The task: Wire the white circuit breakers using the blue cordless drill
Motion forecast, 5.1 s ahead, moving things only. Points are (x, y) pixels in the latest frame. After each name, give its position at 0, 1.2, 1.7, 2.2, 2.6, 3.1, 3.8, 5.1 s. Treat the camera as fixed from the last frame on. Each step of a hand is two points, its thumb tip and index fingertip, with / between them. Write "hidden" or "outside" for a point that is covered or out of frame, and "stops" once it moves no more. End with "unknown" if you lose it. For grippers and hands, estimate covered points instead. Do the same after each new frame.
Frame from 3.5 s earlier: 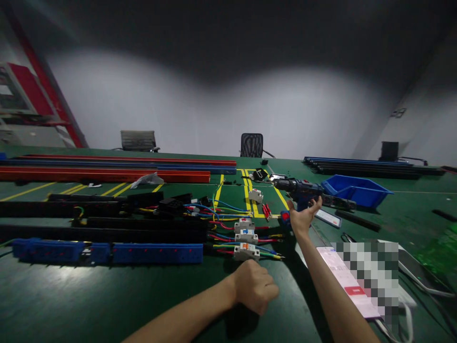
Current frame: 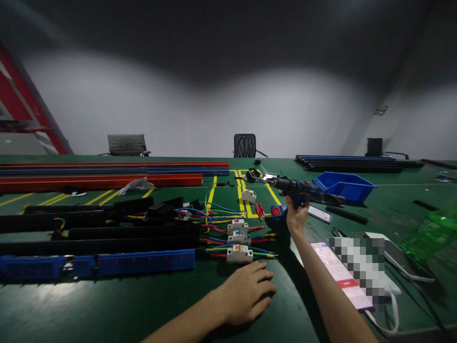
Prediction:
blue cordless drill: (295, 195) (339, 184) (315, 178) (285, 188) (268, 189) (256, 192) (247, 195) (244, 197)
left hand: (272, 304)/(278, 291) (269, 301)/(274, 289) (269, 301)/(276, 289) (270, 302)/(278, 288) (270, 303)/(278, 290) (269, 302)/(277, 290) (268, 296)/(275, 282) (263, 275)/(263, 259)
right hand: (290, 196)/(299, 193) (294, 161)/(314, 143) (287, 162)/(314, 152) (273, 173)/(284, 168) (263, 180)/(267, 174) (253, 187)/(253, 180) (246, 191)/(242, 186) (243, 190)/(240, 188)

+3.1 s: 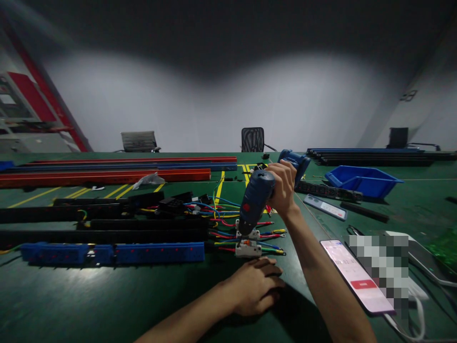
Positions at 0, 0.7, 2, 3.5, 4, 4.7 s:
blue cordless drill: (266, 188) (256, 191) stops
left hand: (280, 300)/(287, 287) (278, 293)/(286, 280) (273, 271)/(272, 256) (277, 275)/(270, 255) stops
right hand: (262, 182)/(263, 175) (255, 186)/(251, 181) (251, 185)/(248, 183) (252, 183)/(248, 182) (258, 179)/(254, 178) (257, 180)/(253, 178)

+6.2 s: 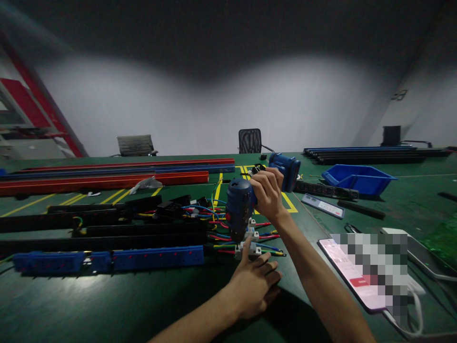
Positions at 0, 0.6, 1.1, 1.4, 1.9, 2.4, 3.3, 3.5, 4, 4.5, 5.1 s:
right hand: (251, 185)/(246, 184) (251, 184)/(247, 184) (252, 183)/(247, 183) (253, 183)/(248, 182) (258, 181)/(254, 180) (256, 182)/(252, 181) (257, 182)/(254, 182) (259, 181)/(255, 180) (257, 181)/(254, 181) stops

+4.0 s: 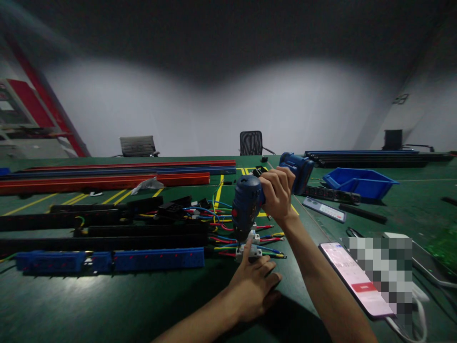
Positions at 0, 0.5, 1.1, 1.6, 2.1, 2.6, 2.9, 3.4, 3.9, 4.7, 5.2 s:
blue cordless drill: (256, 195) (255, 195) (255, 195) (255, 195) (256, 195) (255, 195) (254, 196) (255, 196) (272, 184) (304, 183) (303, 188)
right hand: (259, 183)/(256, 183) (259, 184)/(256, 184) (258, 184)/(255, 184) (258, 185)/(255, 184) (259, 184)/(254, 184) (258, 184)/(253, 184) (256, 185)/(252, 185) (257, 186)/(254, 182) (274, 177)/(274, 172) (296, 182)/(308, 177) (295, 187)/(305, 184)

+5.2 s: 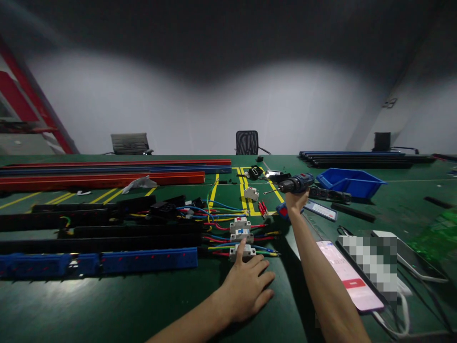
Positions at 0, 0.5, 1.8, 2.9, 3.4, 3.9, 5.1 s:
left hand: (276, 293)/(277, 276) (275, 292)/(275, 275) (276, 293)/(275, 276) (276, 289)/(279, 282) (273, 281)/(277, 276) (271, 275)/(275, 270) (267, 267)/(271, 263)
right hand: (289, 186)/(299, 183) (285, 192)/(297, 186) (289, 197)/(300, 189) (263, 212)/(265, 210) (266, 215)/(266, 213) (265, 213)/(264, 210) (268, 215)/(266, 209)

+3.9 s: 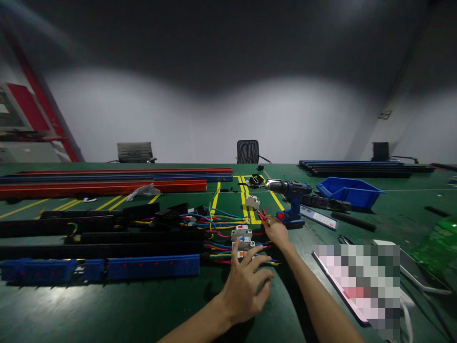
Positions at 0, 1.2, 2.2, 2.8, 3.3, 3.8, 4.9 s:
short red wire: (263, 217) (264, 220) (263, 222) (253, 229) (256, 232) (259, 231) (262, 246)
left hand: (272, 282)/(275, 277) (268, 273)/(272, 270) (257, 259)/(263, 257) (244, 242)/(244, 225) (246, 244)/(246, 228) (250, 251)/(251, 229) (254, 255)/(258, 253)
right hand: (265, 221)/(265, 218) (269, 223)/(267, 217) (264, 225)/(264, 223) (256, 232)/(255, 230) (262, 239)/(260, 232) (269, 232)/(264, 223) (268, 237)/(264, 230)

